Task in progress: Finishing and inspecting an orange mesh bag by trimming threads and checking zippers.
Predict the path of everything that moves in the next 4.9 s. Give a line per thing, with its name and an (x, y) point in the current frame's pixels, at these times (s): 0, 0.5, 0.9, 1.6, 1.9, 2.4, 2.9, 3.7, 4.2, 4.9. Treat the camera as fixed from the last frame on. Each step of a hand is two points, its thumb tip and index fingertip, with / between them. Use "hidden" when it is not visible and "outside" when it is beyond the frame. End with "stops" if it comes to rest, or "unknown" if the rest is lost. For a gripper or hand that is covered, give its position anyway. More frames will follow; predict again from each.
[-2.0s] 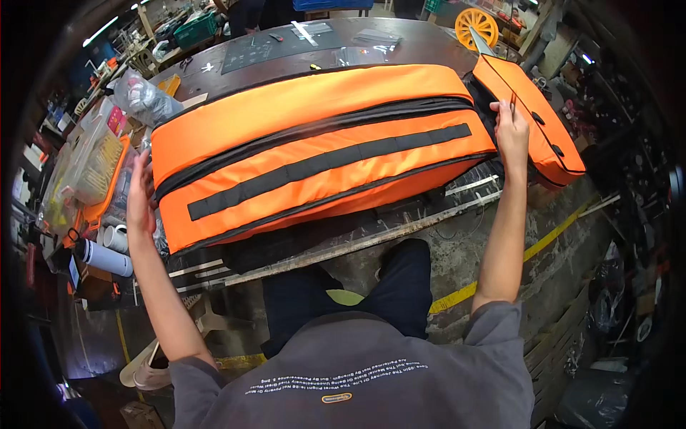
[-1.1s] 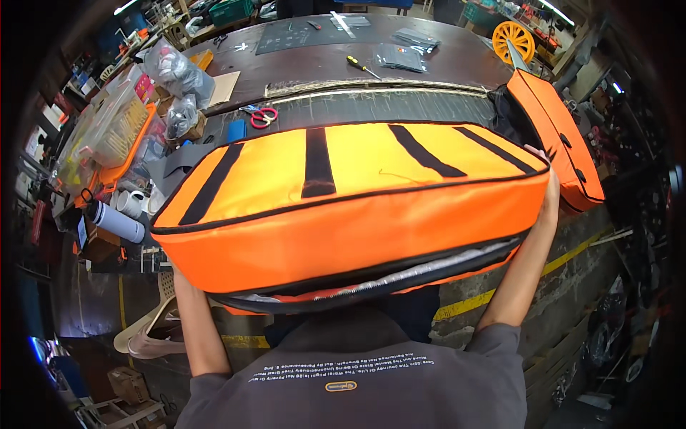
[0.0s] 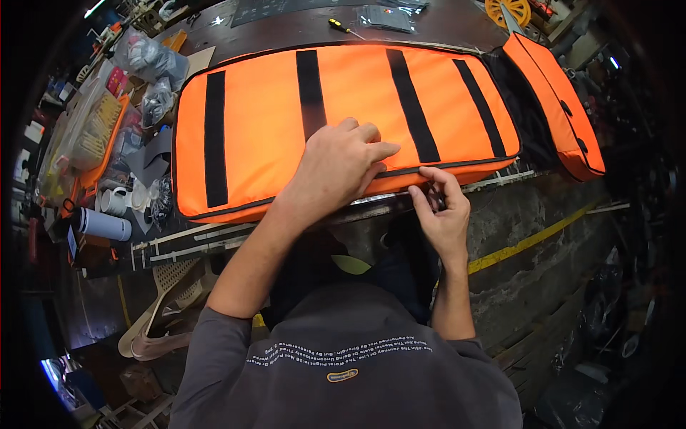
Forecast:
small metal thread snips: (435, 197) (438, 190) (430, 185) (424, 183) (416, 191) (338, 196) (364, 210) (425, 196) (427, 185) (419, 191)
left hand: (374, 157)/(387, 147) (406, 155)/(405, 156) (411, 156)/(411, 159) (309, 172)/(305, 165) (299, 173)/(296, 178) (300, 154)/(304, 160) (299, 147)/(306, 153) (380, 160)/(373, 162) (395, 152)/(391, 152) (334, 182)/(327, 172)
right hand: (413, 188)/(422, 175) (430, 184)/(440, 183) (421, 181)/(433, 182) (411, 181)/(424, 171) (400, 185)/(413, 176) (325, 193)/(340, 191) (351, 206)/(364, 199) (415, 191)/(427, 188) (418, 179)/(430, 179) (410, 184)/(422, 185)

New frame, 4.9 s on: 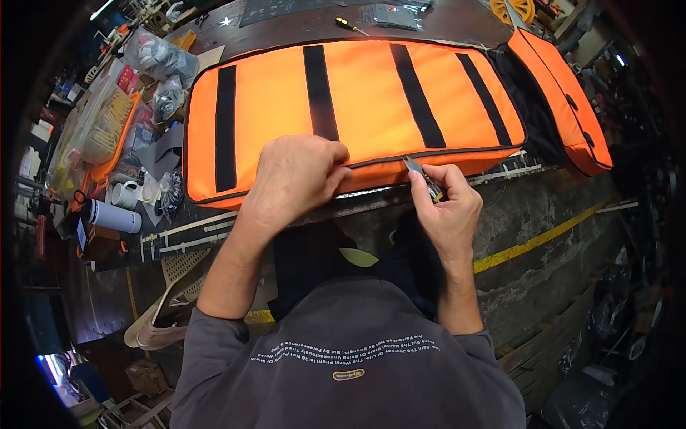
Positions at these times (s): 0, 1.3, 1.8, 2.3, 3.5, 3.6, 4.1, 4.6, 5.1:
small metal thread snips: (423, 178) (377, 182) (362, 187) (342, 180) (345, 184) (343, 185) (324, 187) (359, 178) (337, 186)
left hand: (340, 170)/(333, 161) (302, 177)/(303, 166) (305, 172)/(302, 170) (307, 162)/(301, 169) (287, 181)/(282, 173) (295, 175)/(289, 171) (290, 170)/(285, 175) (275, 174)/(274, 170) (285, 173)/(284, 173)
right hand: (414, 171)/(426, 172) (367, 179)/(378, 172) (348, 185)/(362, 181) (329, 178)/(345, 174) (331, 181)/(346, 177) (329, 183)/(345, 179) (311, 185)/(327, 182) (346, 177)/(359, 172) (326, 184)/(340, 178)

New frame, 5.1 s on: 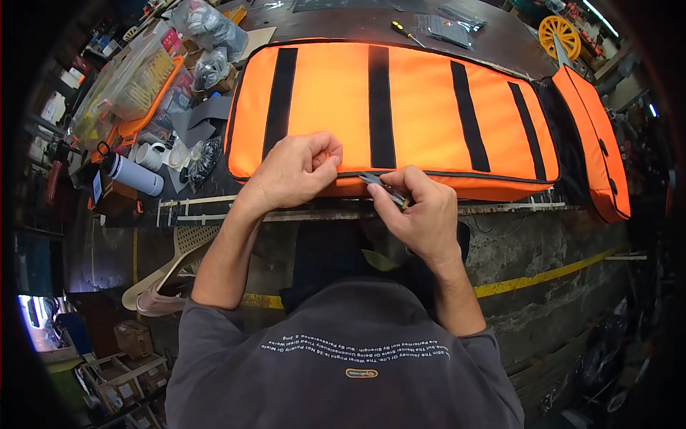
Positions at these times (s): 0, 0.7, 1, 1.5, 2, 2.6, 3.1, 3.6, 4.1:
small metal thread snips: (386, 189) (381, 188) (372, 186) (371, 187) (403, 189) (407, 182) (411, 184) (403, 192) (384, 185)
left hand: (335, 165)/(333, 165) (336, 168)/(338, 161) (336, 167)/(342, 158) (337, 166)/(342, 158) (346, 169)/(349, 163) (192, 176)/(186, 172) (208, 152)/(200, 129) (344, 170)/(353, 162) (348, 172)/(348, 165)
right hand: (376, 185)/(390, 182) (369, 185)/(385, 183) (361, 183)/(378, 183) (356, 181)/(374, 184) (390, 182)/(405, 182) (396, 177)/(409, 175) (399, 182)/(414, 177) (390, 189)/(404, 184) (372, 182)/(387, 182)

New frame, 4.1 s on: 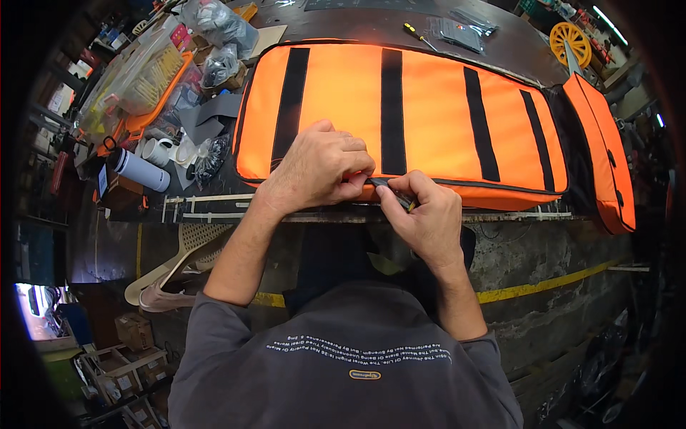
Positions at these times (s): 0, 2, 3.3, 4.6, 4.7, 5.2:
large orange bag with four black strips: (401, 122) (401, 122) (447, 138) (435, 140) (434, 145) (428, 152)
small metal thread snips: (393, 192) (530, 213) (514, 228) (576, 210) (572, 226) (502, 236)
left hand: (358, 177)/(357, 170) (193, 162)/(189, 167) (300, 73)/(302, 80) (471, 105)/(482, 68) (439, 123)/(433, 72) (355, 130)/(370, 101)
right hand: (382, 189)/(397, 188) (519, 196)/(511, 208) (502, 211)/(497, 229) (553, 177)/(552, 193) (552, 193)/(548, 208) (472, 222)/(473, 227)

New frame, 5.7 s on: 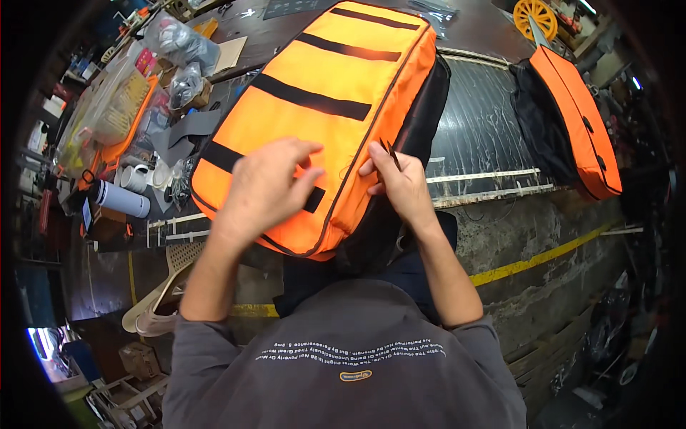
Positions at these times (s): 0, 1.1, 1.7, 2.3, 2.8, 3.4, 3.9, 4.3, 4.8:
small metal thread snips: (391, 157) (379, 176) (378, 174) (375, 173) (379, 175) (382, 176) (381, 156) (380, 180) (378, 177)
left hand: (312, 170)/(314, 147) (338, 159)/(339, 166) (340, 161)/(340, 169) (342, 163)/(341, 171) (340, 162)/(340, 169) (333, 157)/(335, 161) (336, 159)/(336, 162) (335, 160)/(335, 164) (317, 147)/(319, 164)
right hand: (363, 152)/(361, 170) (370, 177)/(383, 165) (366, 176)/(381, 169) (362, 176)/(381, 173) (365, 178)/(383, 174) (368, 179)/(386, 174) (370, 157)/(386, 154) (366, 179)/(386, 175) (361, 178)/(379, 179)

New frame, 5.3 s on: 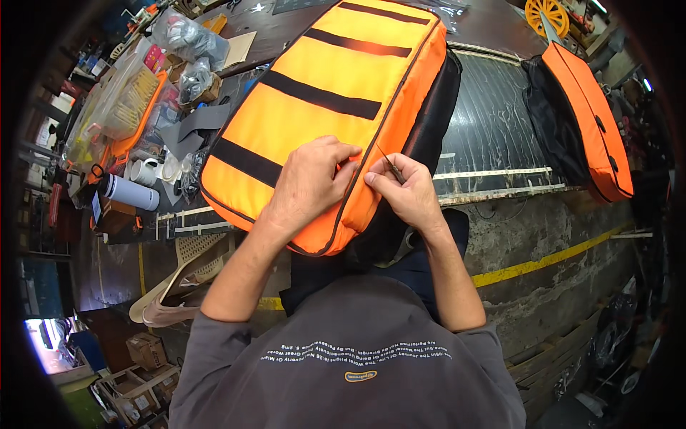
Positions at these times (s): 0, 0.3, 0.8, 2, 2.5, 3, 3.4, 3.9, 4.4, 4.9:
large orange bag with four black strips: (336, 127) (336, 127) (336, 127) (334, 128) (349, 128) (349, 133) (355, 134) (351, 140) stops
small metal thread snips: (391, 166) (399, 169) (382, 165) (377, 193) (427, 170) (394, 262) (392, 265) (402, 254) (389, 257) (384, 257)
left hand: (352, 162)/(352, 150) (354, 156)/(350, 152) (355, 155)/(349, 153) (268, 248)/(255, 243) (333, 225)/(337, 216) (332, 234)/(328, 226) (352, 233)/(353, 224) (352, 232)/(347, 230) (353, 235)/(350, 231) (355, 239)/(352, 235)
right hand: (366, 175)/(371, 175) (384, 170)/(397, 158) (374, 167)/(386, 163) (353, 198)/(362, 209) (403, 173)/(406, 181) (386, 248)/(379, 240) (388, 242)/(384, 237) (381, 255)/(394, 234) (376, 251)/(396, 253) (370, 251)/(390, 253)

